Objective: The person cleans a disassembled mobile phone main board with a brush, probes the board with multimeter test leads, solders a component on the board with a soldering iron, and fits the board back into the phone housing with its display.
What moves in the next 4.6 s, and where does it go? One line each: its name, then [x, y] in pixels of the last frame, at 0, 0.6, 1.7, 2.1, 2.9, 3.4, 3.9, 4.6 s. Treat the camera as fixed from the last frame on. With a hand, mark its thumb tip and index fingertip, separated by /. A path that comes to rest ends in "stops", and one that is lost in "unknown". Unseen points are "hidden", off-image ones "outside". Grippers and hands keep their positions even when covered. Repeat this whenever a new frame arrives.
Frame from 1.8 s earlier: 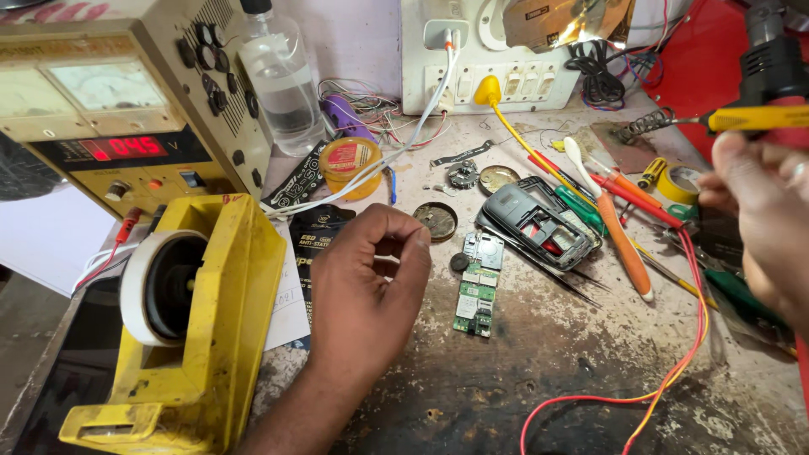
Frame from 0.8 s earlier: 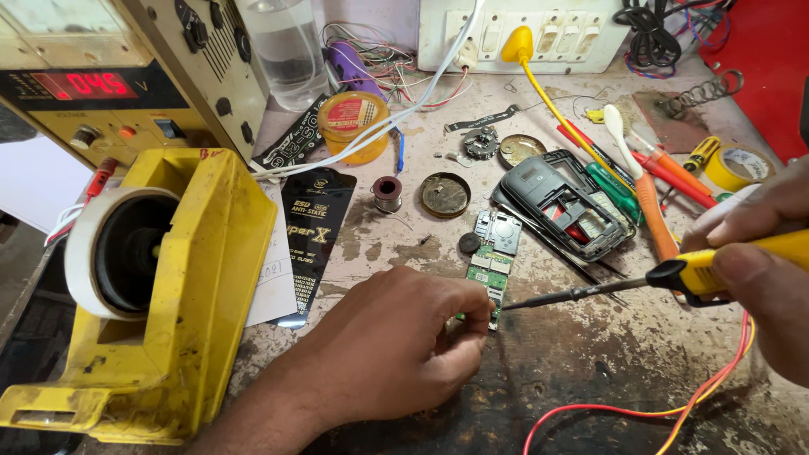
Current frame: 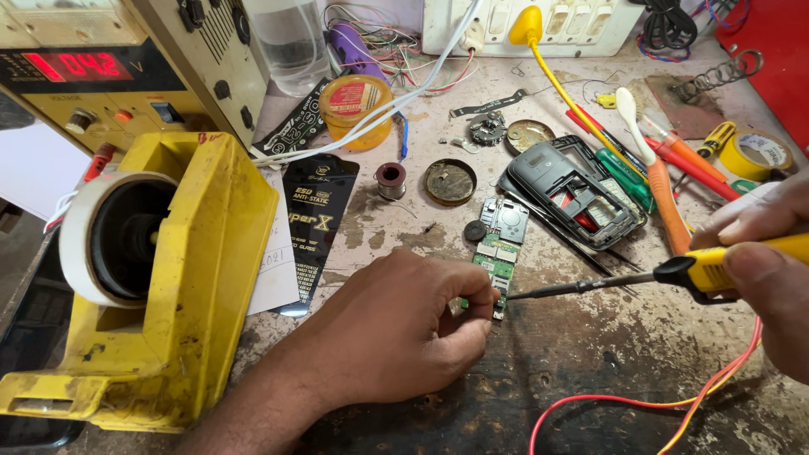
yellow soldering iron: [708, 269] [717, 260] [522, 184] [581, 213] [574, 225] [619, 205] [599, 222] [636, 207]
phone main board with display: [497, 257] [497, 257] [489, 264] [522, 297] [529, 289] [551, 277] [550, 296] [561, 314]
left hand: [482, 329]/[476, 319] [481, 329]/[472, 323] [461, 236]/[458, 243] [461, 245]/[453, 249] [454, 252]/[442, 258] [478, 242]/[472, 252] [478, 260]/[473, 265] [507, 271]/[498, 273]
right hand: [740, 244]/[740, 235] [759, 231]/[751, 222] [529, 278]/[495, 206] [550, 335]/[553, 212] [533, 325]/[553, 231] [546, 310]/[587, 206] [539, 316]/[571, 205] [563, 287]/[616, 205]

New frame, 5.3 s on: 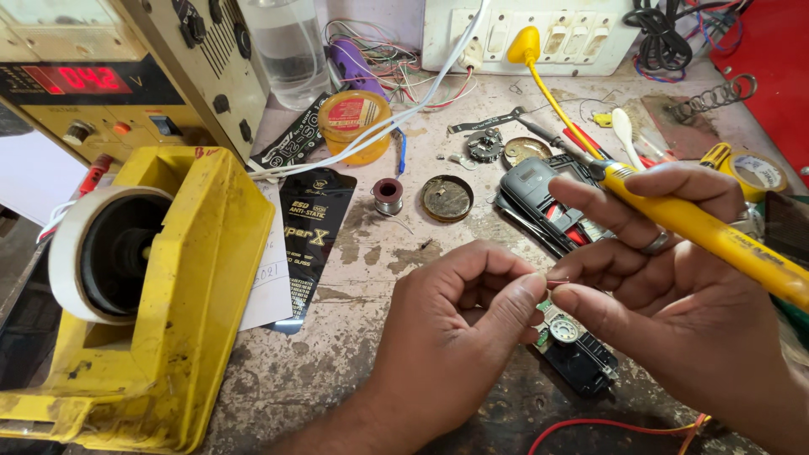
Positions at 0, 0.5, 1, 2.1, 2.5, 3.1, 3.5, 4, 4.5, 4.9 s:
yellow soldering iron: [651, 200] [649, 200] [651, 201] [735, 187] [714, 184] [694, 202] [689, 203] [682, 205] stops
left hand: [537, 288]/[540, 290] [554, 314]/[552, 276] [535, 311]/[553, 281] [479, 306]/[470, 304] stops
right hand: [576, 299]/[634, 198] [579, 296]/[631, 195] [578, 300]/[625, 193] [782, 165]/[738, 161] [781, 144]/[731, 177] [768, 150]/[710, 189] [745, 147]/[710, 183] [733, 150]/[708, 186] stops

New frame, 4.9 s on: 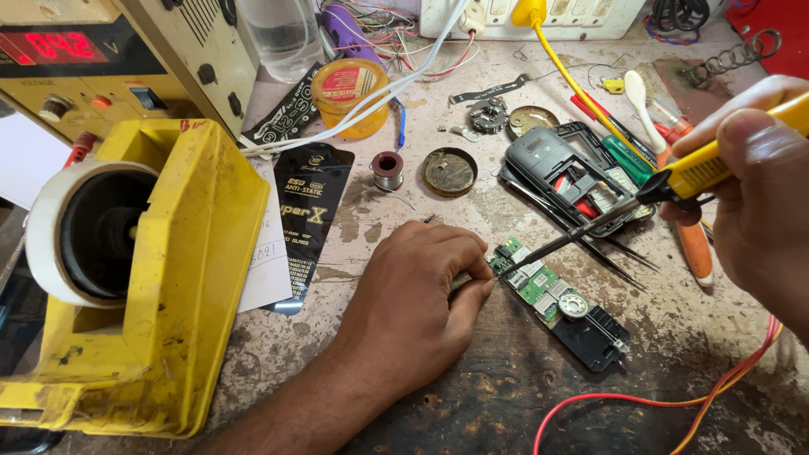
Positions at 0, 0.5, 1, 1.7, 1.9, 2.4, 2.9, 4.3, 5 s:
yellow soldering iron: [690, 174] [690, 175] [689, 175] [691, 174] [703, 169] [705, 170] [690, 173] [688, 175] [739, 164]
right hand: [746, 116]/[716, 157] [743, 117]/[714, 153] [738, 115]/[711, 148] [748, 115]/[715, 154] [760, 114]/[726, 151] [769, 116]/[727, 151] [735, 116]/[711, 151] [733, 122]/[699, 144] [792, 111]/[732, 148]

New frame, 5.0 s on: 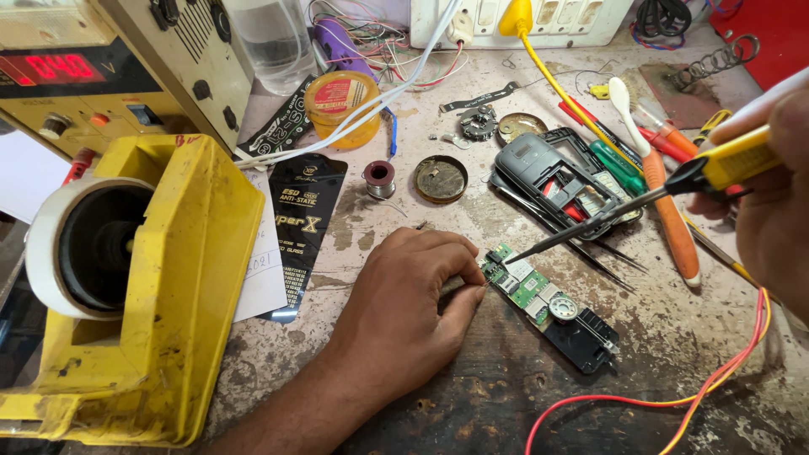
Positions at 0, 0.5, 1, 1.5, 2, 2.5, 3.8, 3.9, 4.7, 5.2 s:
yellow soldering iron: [720, 167] [787, 84] outside outside [791, 54] stops
phone main board with display: [550, 308] [550, 308] [550, 308] [550, 308] [550, 308] [561, 273] [564, 286] [564, 287] [572, 293] [568, 304]
left hand: [477, 294]/[472, 285] [479, 292]/[474, 284] [487, 297]/[476, 278] [488, 290]/[477, 280] [484, 292]/[473, 280] [494, 278]/[489, 266] [498, 278]/[469, 207] [503, 282]/[474, 207] [505, 284]/[519, 235] [493, 263]/[510, 254]

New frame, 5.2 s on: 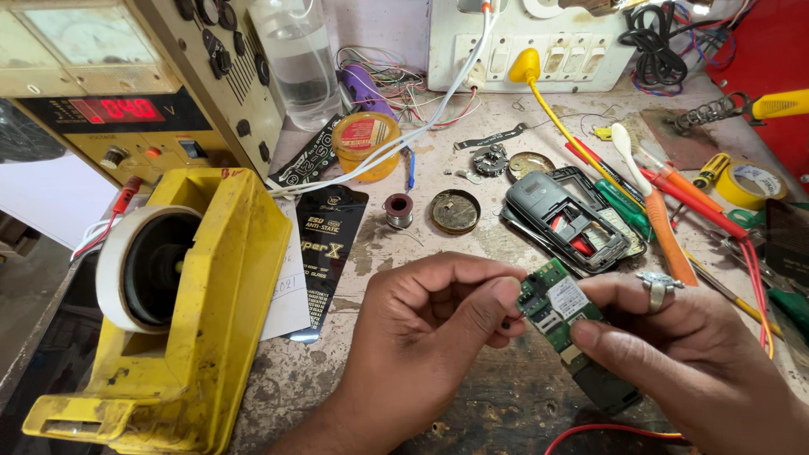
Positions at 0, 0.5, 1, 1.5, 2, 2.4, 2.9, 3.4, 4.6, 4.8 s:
phone main board with display: [576, 334] [576, 333] [570, 336] [537, 293] [538, 299] [468, 236] [456, 224] [460, 222] [554, 260] [555, 260]
dark grey phone housing frame: [565, 219] [565, 219] [565, 219] [565, 219] [565, 219] [561, 222] [559, 210] [508, 299] [510, 312] [510, 312]
left hand: [504, 292]/[520, 284] [505, 291]/[519, 282] [531, 326]/[528, 279] [488, 332]/[497, 300] [486, 336]/[496, 307] [445, 267]/[423, 260] [441, 248]/[415, 241] [455, 246]/[431, 248] [491, 306]/[459, 217] [503, 285]/[479, 282]
right hand: [597, 341]/[576, 308] [594, 342]/[572, 310] [586, 344]/[566, 312] [577, 331]/[587, 212] [563, 344]/[541, 248] [591, 258]/[605, 210] [572, 260]/[591, 219] [541, 322]/[544, 304] [576, 263]/[561, 233] [567, 259]/[554, 229]

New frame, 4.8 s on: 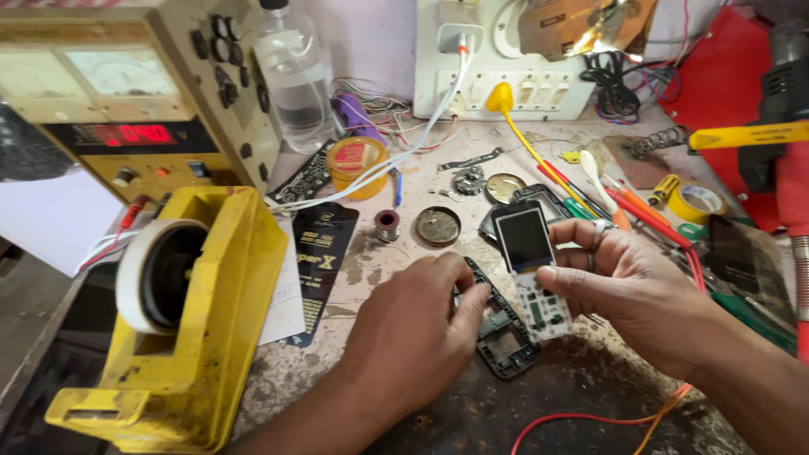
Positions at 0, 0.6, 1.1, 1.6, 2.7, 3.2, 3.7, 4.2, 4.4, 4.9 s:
phone main board with display: [532, 272] [541, 263] [518, 294] [506, 307] [508, 322] [509, 323] [510, 319] [505, 323] [509, 329] [518, 315]
dark grey phone housing frame: [493, 322] [493, 322] [493, 322] [482, 324] [492, 327] [492, 328] [480, 336] [523, 335] stops
left hand: [484, 295]/[463, 293] [513, 315]/[505, 336] [470, 309]/[451, 317] [463, 323]/[425, 253] [466, 363]/[468, 258] [473, 352]/[464, 259] [533, 395]/[473, 275] [503, 378]/[472, 311] [497, 378]/[479, 291] [501, 383]/[475, 251]
right hand: [543, 271]/[532, 244] [558, 271]/[550, 234] [534, 306]/[523, 269] [523, 316]/[513, 281] [510, 343]/[493, 292] [517, 346]/[507, 289] [516, 331]/[526, 301] [529, 351]/[521, 299] [526, 361]/[487, 282] [520, 344]/[498, 280]

